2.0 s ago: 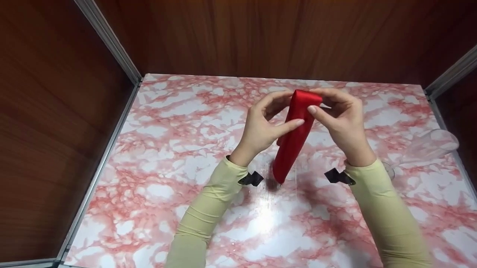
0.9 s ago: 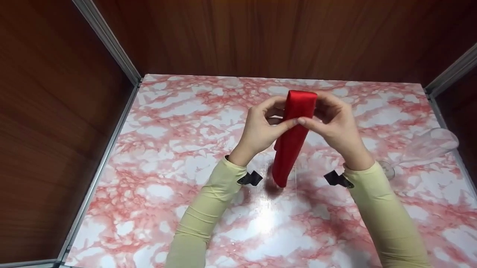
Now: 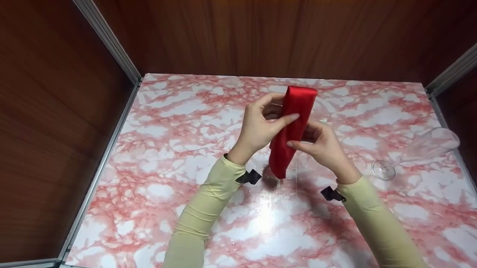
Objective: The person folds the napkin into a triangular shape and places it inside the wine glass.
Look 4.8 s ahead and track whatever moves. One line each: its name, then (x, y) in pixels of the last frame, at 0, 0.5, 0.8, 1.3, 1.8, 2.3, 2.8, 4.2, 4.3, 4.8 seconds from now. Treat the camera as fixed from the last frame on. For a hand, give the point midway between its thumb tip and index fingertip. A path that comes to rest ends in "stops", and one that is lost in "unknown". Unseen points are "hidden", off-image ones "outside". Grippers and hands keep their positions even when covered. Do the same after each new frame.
left hand: (299, 105) (299, 107) (299, 109) (299, 111) (297, 116) (297, 116) (296, 119) (287, 130) stops
right hand: (292, 131) (293, 128) (296, 124) (297, 122) (297, 121) (300, 123) (305, 121) (301, 131) stops

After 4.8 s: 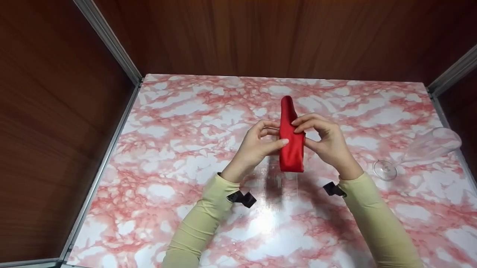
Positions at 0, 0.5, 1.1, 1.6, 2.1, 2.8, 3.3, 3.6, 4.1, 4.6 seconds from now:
red satin napkin: (291, 138) (290, 133) (283, 126) (286, 124) (290, 123) (288, 123) (282, 128) (280, 127) (280, 135) (281, 134)
right hand: (299, 132) (302, 127) (304, 132) (298, 130) (302, 125) (298, 129) (294, 135) stops

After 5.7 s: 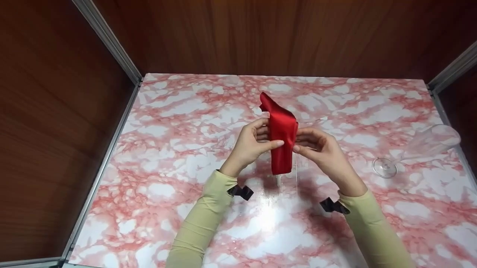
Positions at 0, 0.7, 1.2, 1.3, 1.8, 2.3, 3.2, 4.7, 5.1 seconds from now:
right hand: (297, 138) (323, 141) (343, 146) (348, 148) (370, 160) (393, 171) (426, 161) (426, 144) (423, 145)

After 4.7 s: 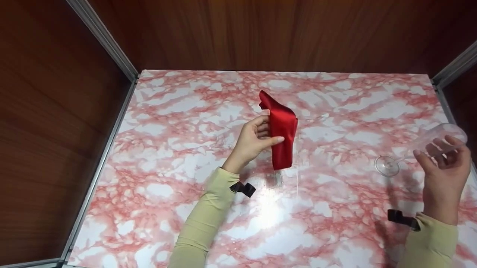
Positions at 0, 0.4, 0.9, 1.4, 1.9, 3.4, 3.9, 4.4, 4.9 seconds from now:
red satin napkin: (282, 129) (282, 129) (282, 129) (282, 129) (280, 128) (273, 127) (269, 124) (266, 113) (269, 102)
clear wine glass: (425, 147) (423, 147) (404, 148) (374, 140) (350, 136) (301, 134) stops
left hand: (284, 126) (284, 126) (284, 126) (284, 125) (283, 125) (275, 124) (271, 121) (269, 111) (271, 101)
right hand: (432, 143) (428, 144) (411, 144) (381, 135) (355, 130) (304, 127) (303, 129) (307, 128) (326, 119)

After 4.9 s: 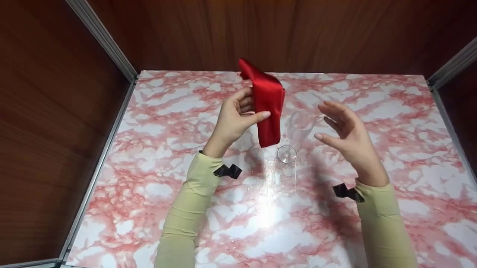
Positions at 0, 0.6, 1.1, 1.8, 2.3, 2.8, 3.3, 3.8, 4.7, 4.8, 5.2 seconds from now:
red satin napkin: (268, 101) (282, 86) (304, 77) (313, 77) (311, 83) (310, 85) (313, 80) (312, 79) (308, 89) (308, 90) (307, 95)
left hand: (269, 100) (284, 87) (305, 81) (314, 83) (313, 88) (311, 88) (308, 75) (309, 77) (305, 92) (304, 93) (304, 97)
right hand: (324, 118) (317, 102) (322, 84) (329, 90) (321, 102) (323, 92) (322, 95) (322, 95) (318, 106) (318, 107) (316, 110)

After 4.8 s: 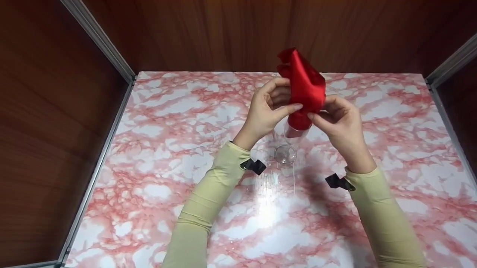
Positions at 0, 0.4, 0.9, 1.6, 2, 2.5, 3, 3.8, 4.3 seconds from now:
red satin napkin: (305, 91) (304, 95) (302, 100) (303, 104) (300, 99) (297, 95) (296, 97) (295, 91) (294, 90)
clear wine glass: (294, 136) (294, 136) (294, 136) (295, 136) (292, 132) (289, 125) stops
left hand: (301, 93) (301, 97) (299, 101) (301, 112) (296, 105) (294, 99) stops
right hand: (315, 107) (314, 110) (312, 113) (313, 118) (310, 110) (311, 100) (312, 91) (323, 66) (318, 61)

